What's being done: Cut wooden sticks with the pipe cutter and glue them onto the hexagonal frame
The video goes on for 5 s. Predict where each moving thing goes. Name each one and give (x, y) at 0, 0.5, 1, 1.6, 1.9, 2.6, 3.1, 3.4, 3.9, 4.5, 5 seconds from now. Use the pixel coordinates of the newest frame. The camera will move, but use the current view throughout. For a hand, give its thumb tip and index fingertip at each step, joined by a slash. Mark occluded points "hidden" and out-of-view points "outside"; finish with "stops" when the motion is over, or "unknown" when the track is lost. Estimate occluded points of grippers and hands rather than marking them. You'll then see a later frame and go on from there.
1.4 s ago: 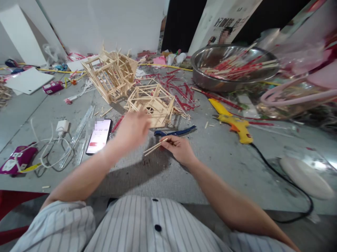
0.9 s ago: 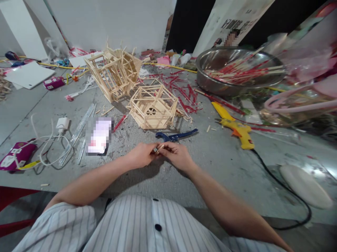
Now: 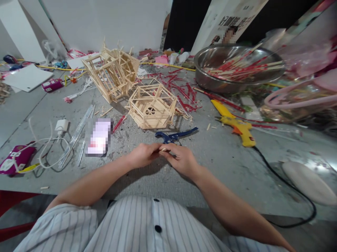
pair of short wooden sticks: (164, 149) (164, 149) (159, 149) (160, 155) (161, 152) (157, 143) (160, 144) (159, 142) (161, 150) (155, 144) (154, 138)
blue pipe cutter: (174, 136) (174, 136) (174, 136) (174, 136) (174, 136) (175, 144) (180, 135) (205, 125) (192, 123) (186, 127) (170, 135)
left hand: (161, 154)/(163, 150) (161, 155)/(166, 142) (163, 152)/(165, 152) (167, 159)/(164, 159) (165, 150)/(163, 155) (160, 142)/(160, 146) (163, 143)/(163, 147) (163, 143)/(161, 149) (167, 151)/(164, 154) (160, 143)/(158, 149) (157, 139)/(154, 146)
right hand: (161, 151)/(158, 154) (161, 153)/(159, 155) (162, 144)/(161, 139) (161, 147)/(161, 146) (163, 145)/(164, 144) (175, 156)/(185, 152) (187, 144)/(191, 146) (214, 136)/(208, 139) (195, 129)/(182, 131) (183, 140)/(181, 126) (178, 146)/(173, 129)

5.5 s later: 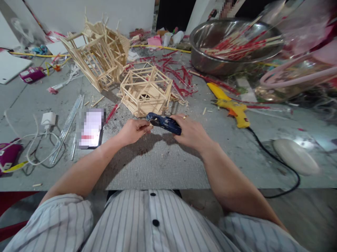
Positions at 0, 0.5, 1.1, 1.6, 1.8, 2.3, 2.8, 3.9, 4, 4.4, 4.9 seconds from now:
pair of short wooden sticks: (148, 127) (145, 130) (148, 132) (148, 133) (147, 133) (144, 131) (146, 125) (144, 119) stops
left hand: (150, 127)/(148, 134) (151, 128)/(147, 137) (153, 130)/(152, 135) (153, 130)/(151, 135) (152, 130)/(150, 136) (151, 127)/(147, 133) (149, 125)/(148, 123) (150, 117)/(143, 126) (150, 117)/(143, 126) (150, 117)/(146, 126) (151, 118)/(146, 126)
right hand: (175, 134)/(167, 119) (174, 134)/(167, 121) (175, 137)/(166, 129) (173, 136)/(167, 132) (169, 135)/(168, 134) (167, 134)/(169, 131) (167, 133)/(167, 128) (168, 132)/(167, 120) (168, 132)/(166, 119) (170, 132)/(167, 120) (170, 132)/(168, 123)

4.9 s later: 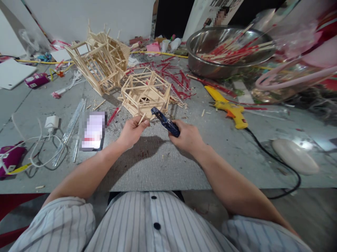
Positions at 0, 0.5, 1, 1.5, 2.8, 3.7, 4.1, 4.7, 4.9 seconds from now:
blue pipe cutter: (166, 122) (165, 122) (165, 123) (165, 124) (165, 123) (165, 123) (167, 122) (165, 124) (172, 118)
right hand: (170, 133)/(168, 125) (169, 134)/(166, 121) (169, 134)/(167, 120) (170, 135)/(167, 122) (169, 134)/(167, 122) (169, 135)/(167, 125) (169, 132)/(168, 124) (167, 133)/(166, 119) (172, 127)/(174, 112)

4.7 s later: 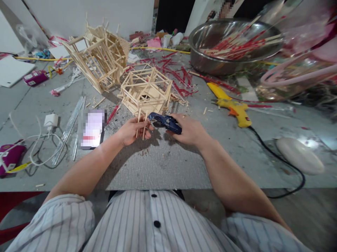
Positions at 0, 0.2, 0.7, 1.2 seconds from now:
pair of short wooden sticks: (142, 125) (140, 125) (139, 117) (140, 118)
blue pipe cutter: (165, 122) (173, 116) (192, 105) (187, 122)
right hand: (168, 132)/(167, 117) (173, 125)/(175, 110) (186, 115)/(201, 109) (175, 123)/(193, 113)

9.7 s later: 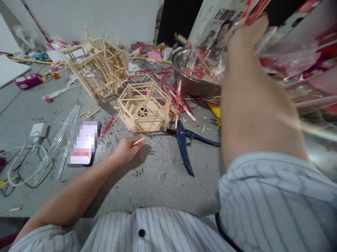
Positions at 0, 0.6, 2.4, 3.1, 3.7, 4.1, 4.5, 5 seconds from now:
pair of short wooden sticks: (138, 142) (137, 142) (146, 147) (133, 145) (144, 158) (148, 163) (147, 161) (145, 156)
pair of long wooden chopsticks: (179, 100) (179, 100) (176, 102) (155, 140) (153, 168) (166, 161) (174, 156) (174, 154)
red and clear chopstick wrapper: (179, 100) (179, 100) (176, 102) (155, 140) (153, 168) (165, 162) (163, 162) (156, 158)
left hand: (145, 142)/(140, 150) (145, 143)/(143, 148) (151, 152)/(153, 157) (146, 146)/(149, 146) (158, 163)/(151, 169) (158, 170)/(154, 178) (156, 162)/(151, 173) (153, 160)/(151, 168)

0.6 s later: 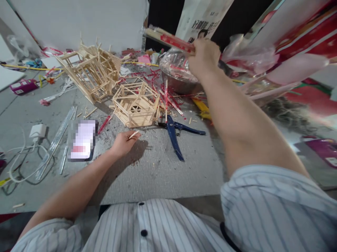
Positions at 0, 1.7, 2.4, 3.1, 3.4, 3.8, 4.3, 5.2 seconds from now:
pair of short wooden sticks: (133, 136) (140, 137) (129, 137) (140, 147) (144, 152) (142, 150) (140, 146) (107, 124)
pair of long wooden chopsticks: (166, 97) (165, 100) (147, 129) (148, 154) (158, 147) (164, 142) (164, 140) (179, 134)
red and clear chopstick wrapper: (166, 97) (165, 100) (147, 129) (148, 154) (157, 148) (156, 148) (150, 146) (121, 123)
left hand: (140, 135)/(138, 141) (145, 141)/(147, 146) (140, 137)/(143, 138) (152, 150)/(147, 157) (152, 157)/(149, 165) (150, 151)/(146, 160) (147, 149)/(147, 156) (110, 130)/(106, 125)
right hand: (189, 49)/(193, 46) (162, 104)/(164, 102) (147, 143)/(149, 142) (156, 139)/(151, 142) (169, 125)/(163, 132) (164, 134)/(160, 137) (169, 130)/(159, 135) (195, 115)/(184, 123)

